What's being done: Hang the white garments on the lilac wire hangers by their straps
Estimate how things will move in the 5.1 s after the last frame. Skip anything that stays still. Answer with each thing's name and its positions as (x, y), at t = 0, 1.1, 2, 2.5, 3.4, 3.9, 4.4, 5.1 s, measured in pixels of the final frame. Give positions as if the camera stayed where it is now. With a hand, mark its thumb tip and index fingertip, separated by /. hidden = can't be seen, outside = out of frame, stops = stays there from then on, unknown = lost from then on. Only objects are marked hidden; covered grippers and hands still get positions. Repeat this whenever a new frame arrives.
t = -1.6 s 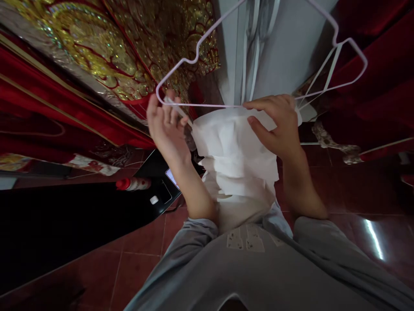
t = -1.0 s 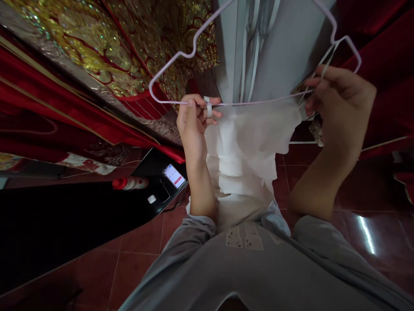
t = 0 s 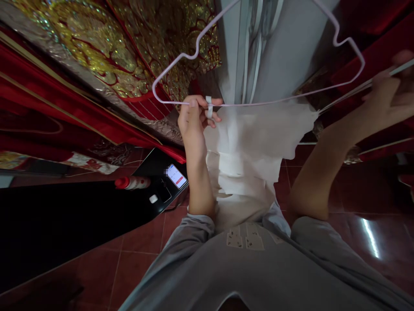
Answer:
lilac wire hanger: (257, 57) (273, 54) (279, 54) (280, 55) (259, 52) (261, 54) stops
left hand: (193, 96)/(204, 108) (174, 103)/(136, 91) (185, 100)/(184, 62) unknown

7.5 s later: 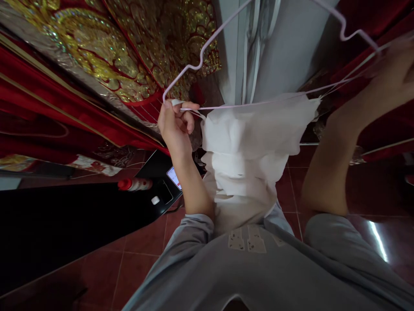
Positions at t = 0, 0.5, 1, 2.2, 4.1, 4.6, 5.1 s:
lilac wire hanger: (268, 59) (272, 57) (273, 52) (269, 55) (260, 55) (262, 55) (269, 58)
left hand: (162, 96)/(176, 113) (162, 92)/(177, 113) (164, 90)/(179, 115) (156, 114)/(155, 107) (158, 80)/(165, 91) (165, 77)/(169, 91) (185, 95)/(186, 98)

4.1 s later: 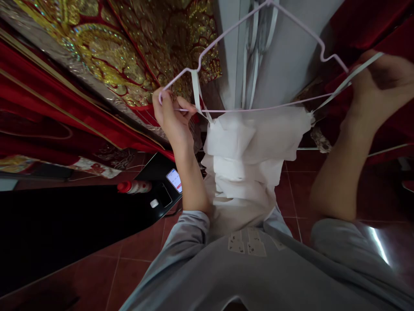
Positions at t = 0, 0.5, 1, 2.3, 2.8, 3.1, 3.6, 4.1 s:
lilac wire hanger: (259, 66) (260, 66) (267, 69) (257, 68) (257, 68) (257, 69) (266, 68) (264, 69)
left hand: (164, 87)/(170, 97) (170, 84)/(173, 97) (188, 101)/(188, 104) (183, 101)/(194, 111) (187, 104)/(195, 114) (185, 105)/(197, 113) (171, 111)/(175, 101) (196, 95)/(186, 77)

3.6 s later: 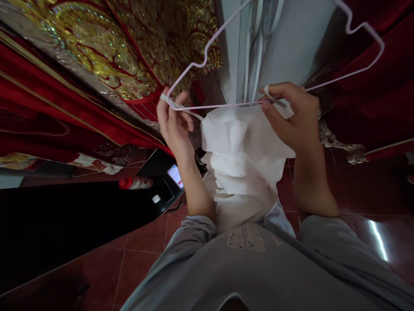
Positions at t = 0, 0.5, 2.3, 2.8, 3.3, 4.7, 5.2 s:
lilac wire hanger: (272, 54) (269, 56) (274, 56) (271, 58) (270, 57) (265, 61) (266, 61)
left hand: (168, 105)/(172, 94) (194, 86)/(182, 66) (172, 87)/(187, 102) (194, 107)/(204, 120) (145, 98)/(152, 77) (186, 97)/(198, 110) (185, 99)/(201, 109)
right hand: (262, 107)/(258, 101) (261, 111)/(261, 90) unknown

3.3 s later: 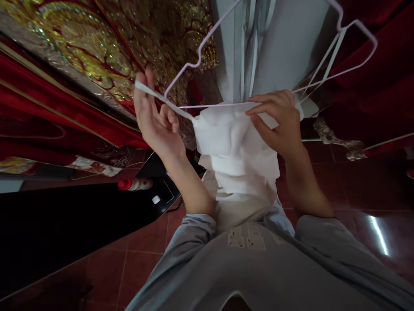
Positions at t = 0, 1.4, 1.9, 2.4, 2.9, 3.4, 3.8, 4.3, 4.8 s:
lilac wire hanger: (267, 54) (261, 57) (262, 58) (263, 56) (266, 57) (269, 56) (272, 53) (275, 55) (267, 56)
white ruffled strap garment: (238, 161) (246, 157) (243, 158) (245, 158) (244, 162) (240, 160) (242, 161) (241, 161) (239, 164)
left hand: (140, 98)/(146, 76) (182, 96)/(194, 109) (181, 98)/(198, 108) (183, 97)/(195, 109) (196, 101)/(199, 107) (163, 103)/(159, 92) (189, 76)/(202, 69) (170, 92)/(185, 104) (169, 101)/(185, 112)

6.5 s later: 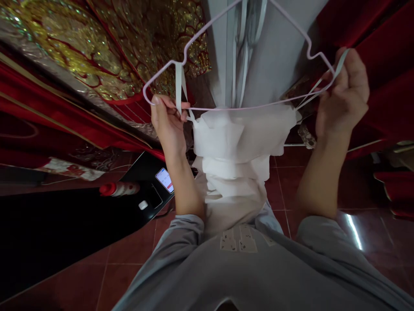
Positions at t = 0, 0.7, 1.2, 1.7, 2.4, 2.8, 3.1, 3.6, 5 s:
lilac wire hanger: (242, 64) (248, 64) (251, 65) (255, 60) (249, 53) (250, 63) (253, 63) (247, 61) (256, 61)
white ruffled strap garment: (234, 164) (236, 165) (234, 162) (234, 158) (240, 163) (239, 163) (236, 167) (235, 172) (246, 162)
left hand: (150, 96)/(167, 108) (153, 99)/(169, 109) (155, 99)/(172, 109) (157, 92)/(173, 110) (177, 96)/(186, 105) (121, 75)/(146, 63) (114, 97)/(121, 75) (174, 110)/(181, 100) (202, 102)/(208, 110)
right hand: (329, 80)/(345, 54) (356, 64)/(382, 28) (327, 87)/(323, 73) (266, 117)/(257, 108) (266, 116)/(256, 108) (264, 120)/(255, 110) (265, 120)/(256, 111) (259, 122)/(250, 112) unknown

